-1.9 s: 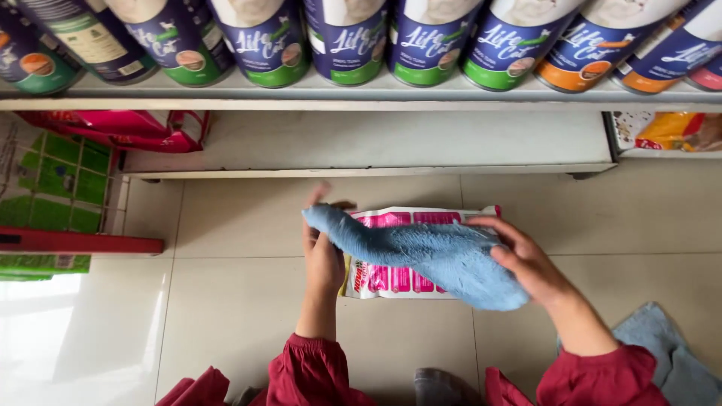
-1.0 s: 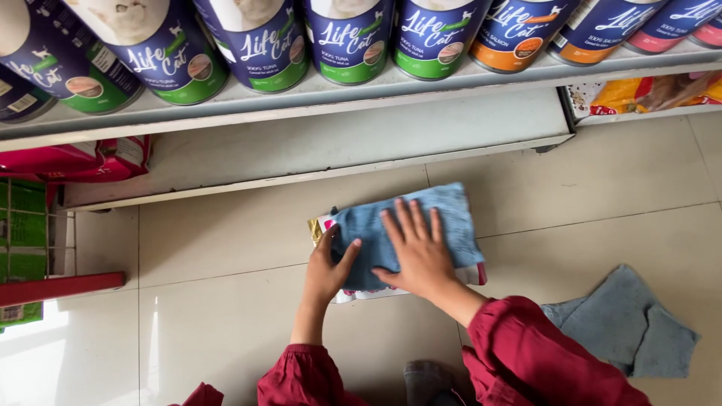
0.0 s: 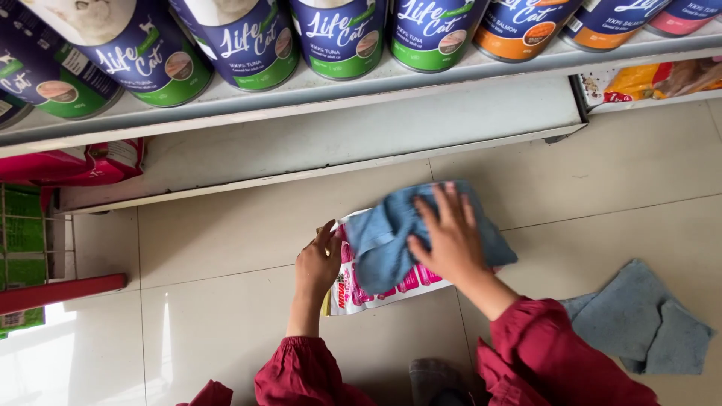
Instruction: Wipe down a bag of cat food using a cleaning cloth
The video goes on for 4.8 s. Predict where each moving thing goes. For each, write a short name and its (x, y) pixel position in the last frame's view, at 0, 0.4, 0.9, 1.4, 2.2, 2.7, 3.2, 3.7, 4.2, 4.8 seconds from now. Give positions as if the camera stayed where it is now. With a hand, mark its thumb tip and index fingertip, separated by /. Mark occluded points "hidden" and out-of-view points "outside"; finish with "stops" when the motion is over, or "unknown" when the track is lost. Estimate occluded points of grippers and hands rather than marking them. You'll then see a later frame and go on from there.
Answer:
pink and white pet food bag: (400, 255) (407, 249) (406, 248) (404, 244) (403, 240) (407, 249) (412, 242) (410, 244) (413, 239) (406, 244)
blue cleaning cloth: (424, 235) (399, 237) (434, 217) (433, 232) (427, 252) (411, 236) (420, 246) (436, 210) (410, 251) (456, 193)
left hand: (340, 233)/(331, 225) (335, 229)/(329, 237) (389, 231)/(344, 235) (396, 226)/(340, 233) (359, 209)/(340, 227) (348, 202)/(332, 232) (342, 200)/(334, 233) (347, 205)/(340, 238) (344, 205)/(332, 234) (360, 225)/(342, 229)
right hand: (411, 237)/(418, 197) (372, 258)/(363, 215) (454, 230)/(471, 193) (401, 265)/(426, 213) (440, 266)/(442, 224) (384, 258)/(373, 216) (398, 271)/(399, 227) (450, 212)/(446, 172) (369, 298)/(355, 267) (445, 217)/(463, 182)

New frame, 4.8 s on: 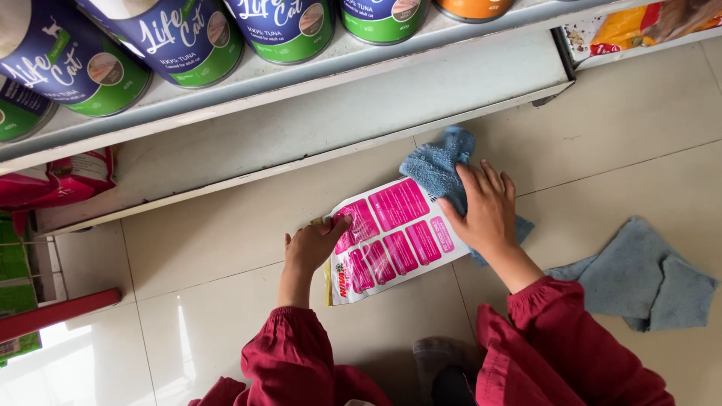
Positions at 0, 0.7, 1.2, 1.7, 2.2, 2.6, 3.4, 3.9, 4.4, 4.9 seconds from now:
pink and white pet food bag: (402, 235) (410, 234) (408, 233) (403, 230) (416, 237) (413, 236) (407, 226) (419, 218) (412, 222) (412, 218)
blue cleaning cloth: (449, 178) (410, 220) (444, 177) (466, 193) (426, 223) (394, 220) (386, 220) (391, 214) (384, 223) (377, 225)
left hand: (353, 219)/(335, 224) (345, 238)/(332, 237) (359, 231)/(336, 222) (367, 249)/(334, 222) (335, 278)/(340, 231) (346, 259)/(331, 240) (319, 278)/(309, 261) (336, 282)/(339, 286) (344, 291)/(342, 290) (340, 287)/(342, 286)
right hand: (439, 204)/(455, 167) (341, 267)/(339, 222) (431, 185)/(457, 147) (465, 219)/(479, 196) (406, 252)/(374, 220) (359, 294)/(344, 247) (350, 265)/(336, 255) (357, 259)/(355, 227) (354, 277)/(349, 255) (355, 256)/(341, 252)

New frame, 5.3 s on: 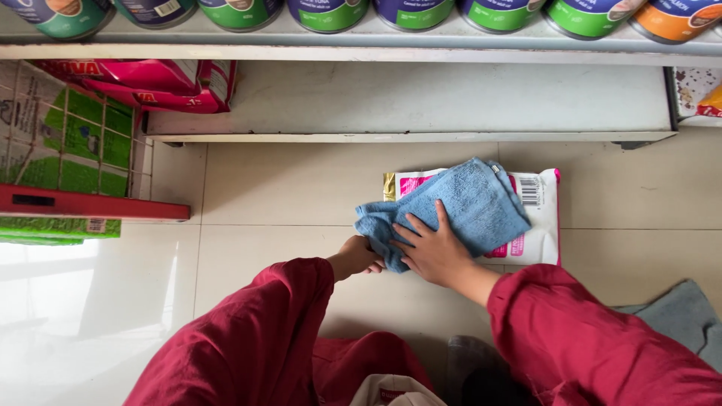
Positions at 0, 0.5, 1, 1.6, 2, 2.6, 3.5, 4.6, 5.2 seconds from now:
pink and white pet food bag: (472, 218) (472, 220) (472, 216) (481, 217) (472, 218) (492, 232) (487, 222) (489, 218) (485, 215)
blue cleaning cloth: (449, 212) (444, 222) (445, 186) (442, 215) (436, 198) (465, 245) (459, 221) (453, 199) (452, 203)
left hand: (380, 258)/(381, 260) (371, 258)/(374, 260) (383, 261)/(382, 265) (383, 265)/(381, 269) (383, 266)/(381, 268) (398, 240)/(401, 237) (385, 229)/(378, 230) (386, 217)/(385, 220) (387, 202)/(384, 213)
right hand: (401, 256)/(392, 241) (406, 266)/(399, 255) (407, 199)/(404, 184) (397, 253)/(395, 240) (395, 219)/(393, 203) (448, 286)/(445, 275) (431, 257)/(409, 242) (399, 205)/(397, 204) (414, 247)/(405, 206)

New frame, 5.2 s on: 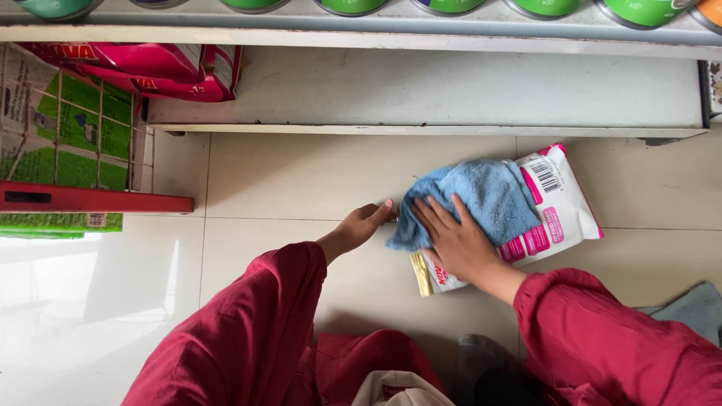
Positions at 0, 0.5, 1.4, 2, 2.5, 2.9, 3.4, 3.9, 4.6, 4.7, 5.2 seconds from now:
blue cleaning cloth: (465, 205) (464, 225) (460, 227) (501, 213) (544, 184) (545, 199) (503, 215) (550, 184) (542, 237) (531, 238) (518, 249)
left hand: (396, 202)/(393, 213) (396, 227)/(394, 224) (392, 223)/(389, 221) (392, 222)/(390, 222) (407, 240)/(409, 211) (405, 293)/(429, 256) (398, 307)/(423, 261) (396, 305)/(429, 258) (400, 306)/(430, 259) (396, 307)/(429, 260) (397, 308)/(421, 262)
right hand: (424, 250)/(416, 207) (425, 269)/(409, 231) (442, 256)/(424, 224) (482, 241)/(467, 204) (549, 207)/(560, 167) (531, 218)/(534, 178) (460, 246)/(445, 216) (550, 197)/(575, 162) (540, 264)/(525, 236) (516, 271)/(493, 245) (501, 286)/(472, 268)

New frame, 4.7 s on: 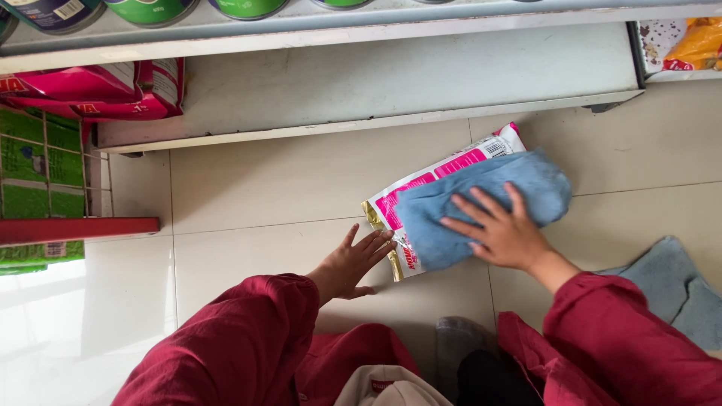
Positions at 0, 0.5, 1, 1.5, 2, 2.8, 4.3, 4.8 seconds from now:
pink and white pet food bag: (457, 202) (452, 201) (455, 196) (428, 206) (391, 215) (382, 190) (371, 191) (365, 185)
blue cleaning cloth: (481, 206) (471, 219) (452, 220) (434, 214) (424, 178) (507, 109) (383, 190) (340, 215)
left hand: (368, 294)/(392, 243) (368, 294)/(385, 246) (363, 278)/(372, 240) (369, 249)/(357, 249) (302, 261)/(302, 259) (293, 260)/(293, 254) (287, 257)/(285, 257) (289, 254)/(281, 256)
right hand: (471, 240)/(446, 218) (462, 257)/(428, 244) (417, 244)/(414, 245) (426, 236)/(426, 235) (445, 186)/(440, 181) (550, 119)/(540, 127) (390, 218)/(389, 194) (320, 249)/(308, 231)

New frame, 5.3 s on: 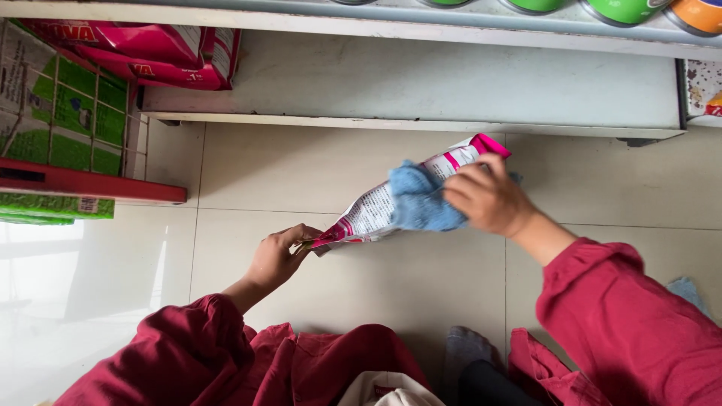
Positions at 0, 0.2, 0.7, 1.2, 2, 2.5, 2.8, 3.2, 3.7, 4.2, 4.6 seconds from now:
pink and white pet food bag: (404, 196) (402, 193) (403, 191) (411, 186) (395, 201) (399, 206) (396, 205) (398, 206) (386, 211) (377, 211) (376, 206)
blue cleaning cloth: (434, 198) (477, 169) (522, 126) (407, 197) (459, 153) (463, 216) (471, 211) (482, 221) (440, 195) (437, 177) (421, 144)
left hand: (315, 247)/(313, 241) (316, 247)/(316, 242) (320, 247)/(319, 241) (318, 252)/(316, 246) (313, 252)/(313, 247) (299, 246)/(299, 244) (301, 246)/(299, 244) (299, 235)/(296, 233) (300, 231)/(301, 226) (302, 223)/(305, 236) (302, 215)/(304, 229)
right hand: (447, 195)/(445, 195) (503, 168)/(496, 164) (530, 141)/(518, 156) (364, 250)/(365, 225) (454, 153)/(478, 145) (474, 137)/(458, 161) (482, 163)/(468, 177) (487, 165)/(483, 182) (420, 231)/(421, 205) (428, 214)/(402, 176) (431, 161)/(434, 153)

